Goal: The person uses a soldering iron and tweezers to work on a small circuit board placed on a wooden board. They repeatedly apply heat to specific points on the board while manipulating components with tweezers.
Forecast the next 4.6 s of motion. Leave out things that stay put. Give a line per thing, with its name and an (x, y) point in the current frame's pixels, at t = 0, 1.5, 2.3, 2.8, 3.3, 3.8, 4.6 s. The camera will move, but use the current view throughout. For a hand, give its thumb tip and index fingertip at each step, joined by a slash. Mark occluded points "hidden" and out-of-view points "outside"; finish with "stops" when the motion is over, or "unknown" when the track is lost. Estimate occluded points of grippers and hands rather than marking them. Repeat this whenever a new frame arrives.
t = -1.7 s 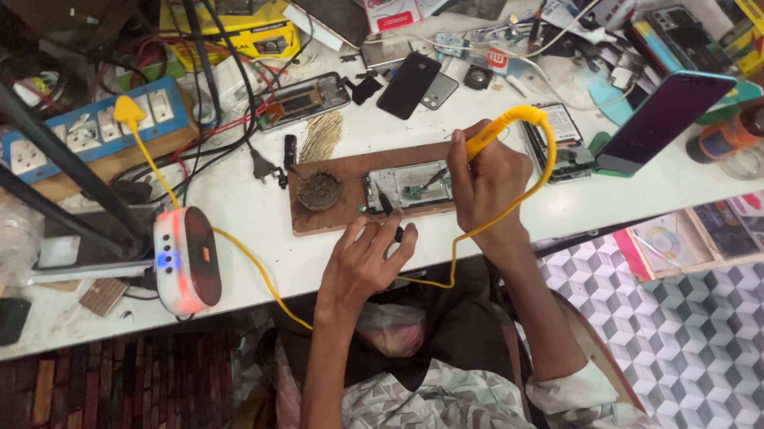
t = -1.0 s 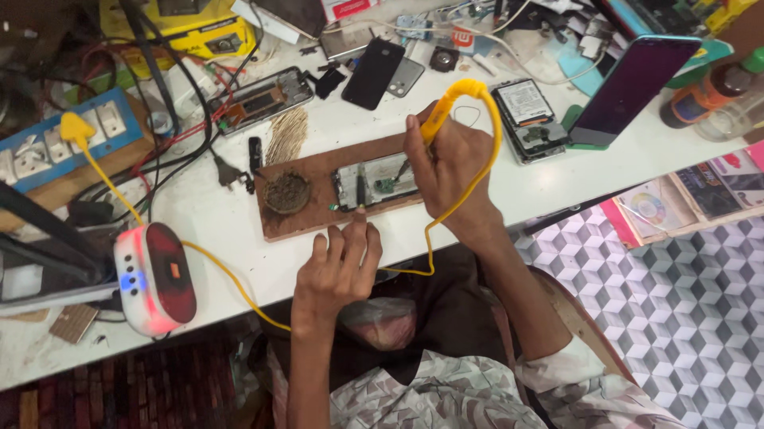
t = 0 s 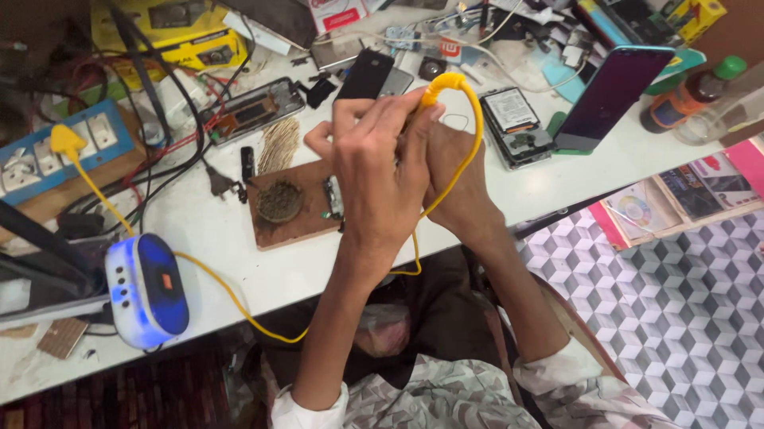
yellow soldering iron: (427, 100) (452, 194) (485, 185) (476, 178) (423, 179) (422, 217) (467, 172)
left hand: (443, 102)/(431, 82) (502, 224)/(507, 204) (358, 222)/(320, 211) (364, 219)/(334, 210) (633, 93)/(718, 70) (625, 40)/(664, 29) (358, 269)/(363, 279)
right hand: (389, 149)/(400, 121) (436, 200)/(474, 142) (480, 193)/(487, 174) (469, 173)/(477, 166) (421, 201)/(423, 167) (420, 213)/(418, 189) (454, 170)/(460, 153)

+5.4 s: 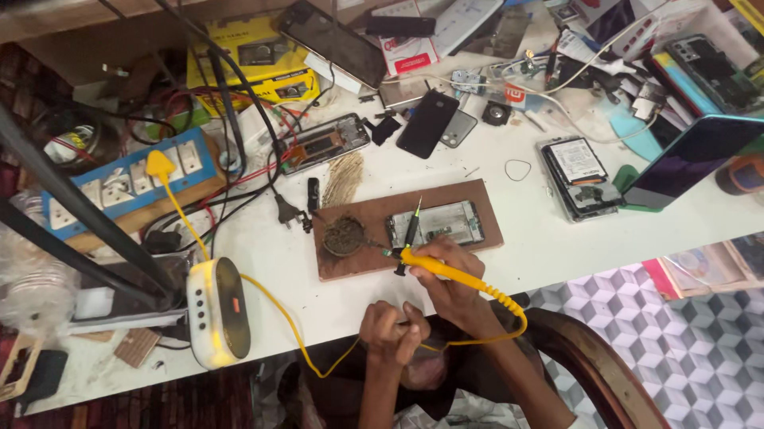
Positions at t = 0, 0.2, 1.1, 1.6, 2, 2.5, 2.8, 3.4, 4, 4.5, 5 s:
yellow soldering iron: (434, 267) (425, 261) (542, 256) (568, 228) (566, 237) (577, 237) (571, 245) (571, 246) (566, 247) (568, 244) (571, 244)
black and green precision screwdriver: (412, 231) (412, 231) (412, 231) (404, 239) (405, 263) (408, 251) (413, 244) (409, 228) (417, 246) (406, 235) (411, 239)
left hand: (402, 303)/(414, 326) (411, 305)/(408, 337) (408, 272)/(380, 267) (402, 268)/(400, 262) (391, 274)/(387, 265) (400, 253)/(396, 246) (403, 245)/(398, 240) (406, 226)/(406, 221) (415, 245)/(414, 240) (408, 235)/(407, 228) (410, 232)/(409, 227)
right hand: (411, 270)/(420, 254) (403, 265)/(412, 245) (528, 253)/(543, 249) (556, 223)/(574, 212) (558, 230)/(578, 222) (566, 234)/(581, 224) (564, 243)/(569, 230) (567, 233)/(563, 232) stops

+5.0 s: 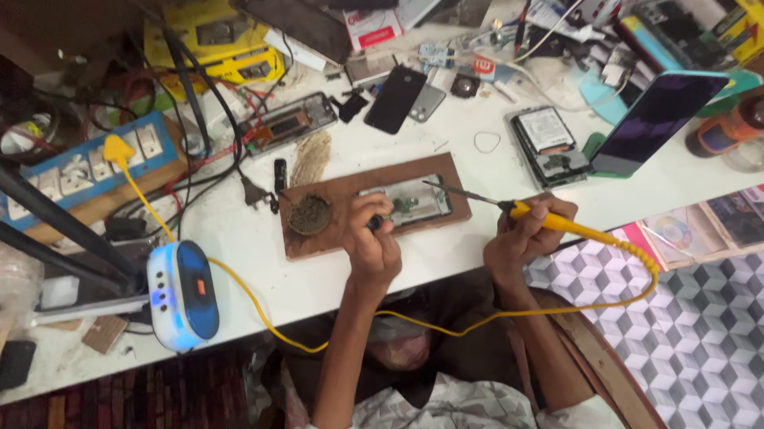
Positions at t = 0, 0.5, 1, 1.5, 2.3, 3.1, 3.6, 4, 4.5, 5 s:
yellow soldering iron: (542, 217) (539, 219) (530, 220) (527, 207) (518, 201) (517, 200) (518, 197) (517, 199) (516, 193) (503, 175)
black and green precision screwdriver: (381, 219) (382, 211) (384, 215) (387, 203) (388, 203) (387, 204) (385, 202) (382, 202) (391, 208) (383, 202)
left hand: (380, 213)/(378, 207) (379, 213)/(380, 200) (384, 213)/(385, 202) (385, 204)/(391, 189) (387, 198)/(393, 186) (388, 194)/(395, 186) (385, 194)/(393, 187) (383, 194)/(392, 185) (388, 204)/(395, 186) (382, 199)/(394, 188)
right hand: (541, 209)/(535, 207) (542, 207)/(536, 206) (533, 206)/(527, 205) (527, 193)/(521, 197) (520, 184)/(512, 187) (519, 187)/(511, 188) (522, 183)/(512, 190) (518, 184)/(511, 192) (515, 177)/(510, 183) (487, 157)/(490, 168)

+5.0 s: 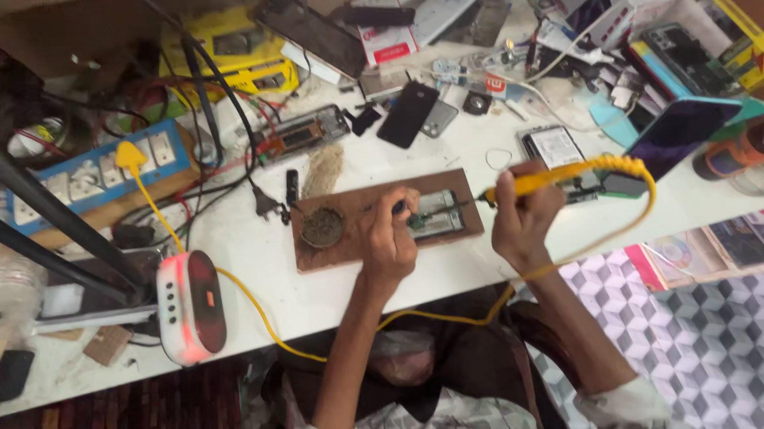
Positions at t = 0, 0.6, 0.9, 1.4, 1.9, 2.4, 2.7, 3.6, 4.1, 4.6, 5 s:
yellow soldering iron: (518, 186) (481, 156) (473, 166) (463, 156) (497, 177) (539, 188) (463, 154) (456, 156) (563, 211) (552, 221) (544, 221)
black and green precision screwdriver: (401, 209) (398, 206) (397, 207) (396, 204) (397, 209) (400, 224) (413, 235) (412, 239) (392, 240) (403, 243) (403, 245)
left hand: (401, 206)/(412, 195) (398, 200)/(405, 187) (392, 201)/(407, 191) (392, 199)/(406, 190) (396, 205)/(405, 192) (395, 222)/(405, 206) (405, 236)/(412, 220) (407, 237)/(407, 223) (389, 234)/(393, 220) (398, 244)/(403, 228) (397, 244)/(403, 230)
right hand: (504, 169)/(505, 179) (450, 162)/(460, 166) (441, 173)/(453, 175) (431, 162)/(447, 167) (475, 170)/(478, 185) (539, 182)/(532, 178) (460, 151)/(453, 148) (456, 155)/(453, 147) (575, 205)/(554, 204) (560, 209)/(545, 215) (555, 211)/(539, 217)

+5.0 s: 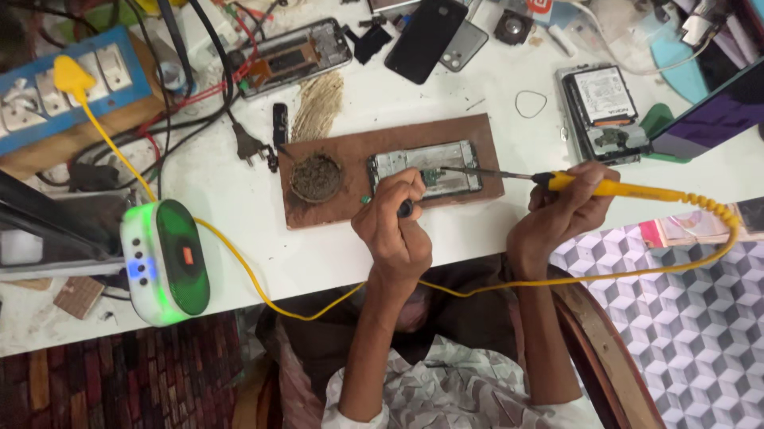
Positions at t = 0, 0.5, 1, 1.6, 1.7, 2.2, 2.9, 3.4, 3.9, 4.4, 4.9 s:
yellow soldering iron: (583, 185) (587, 183) (586, 182) (585, 182) (592, 180) (583, 179) (574, 182) (566, 176) (545, 124) (538, 102) (550, 99)
black and green precision screwdriver: (409, 205) (412, 206) (412, 207) (412, 207) (413, 206) (414, 206) (410, 206) (414, 204) (396, 199) (391, 177) hidden
left hand: (401, 203)/(412, 188) (406, 197)/(415, 187) (407, 198)/(416, 186) (406, 200)/(415, 184) (406, 197)/(413, 183) (414, 188)/(417, 181) (403, 191)/(416, 179) (403, 191)/(414, 177) (401, 222)/(422, 212) (365, 203)/(389, 169) (600, 120)/(573, 82)
right hand: (600, 176)/(575, 179) (601, 171)/(576, 176) (604, 168)/(578, 174) (602, 168)/(579, 173) (607, 170)/(581, 176) (598, 169)/(571, 171) (588, 168)/(573, 168) (558, 155)/(542, 161) (503, 122)/(503, 130) (496, 106)/(504, 109) (454, 152)/(499, 96)

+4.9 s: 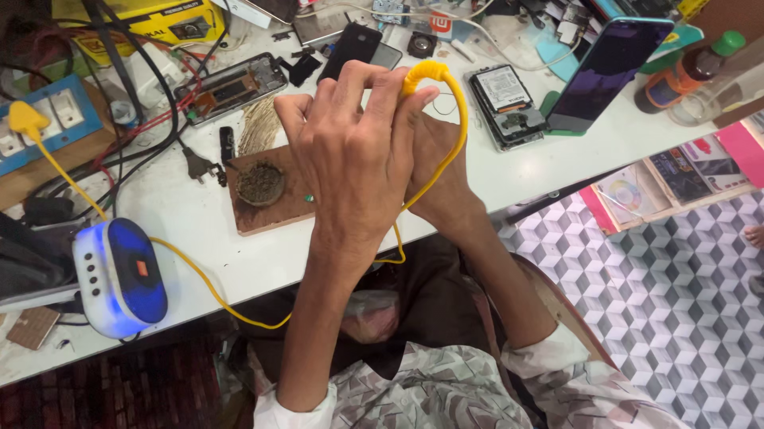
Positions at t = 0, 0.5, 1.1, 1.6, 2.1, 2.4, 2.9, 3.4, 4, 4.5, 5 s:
yellow soldering iron: (409, 86) (397, 119) (406, 121) (446, 195) (496, 192) (461, 118) (430, 110) (449, 121) (426, 178) (353, 202) (389, 194)
black and green precision screwdriver: hidden hidden hidden (317, 176) (317, 176) (317, 176) (332, 171) (328, 191) (285, 294) (407, 320) (353, 316)
left hand: (431, 87)/(408, 66) (428, 114)/(415, 87) (432, 130)/(425, 91) (497, 213)/(508, 193) (474, 275)/(425, 218) (356, 201)/(311, 191) (334, 210)/(327, 213) (313, 231)/(304, 224) (268, 348)/(242, 369) (388, 379)/(380, 372) (322, 361)/(310, 347)
right hand: (362, 145)/(382, 95) (571, 131)/(597, 135) (607, 154)/(618, 135) (443, 205)/(484, 200) (489, 196)/(492, 171) (456, 117)/(459, 109) (421, 106)/(421, 100) (446, 112)/(445, 101) (424, 177)/(422, 164) (339, 200)/(342, 184) (381, 192)/(378, 181)

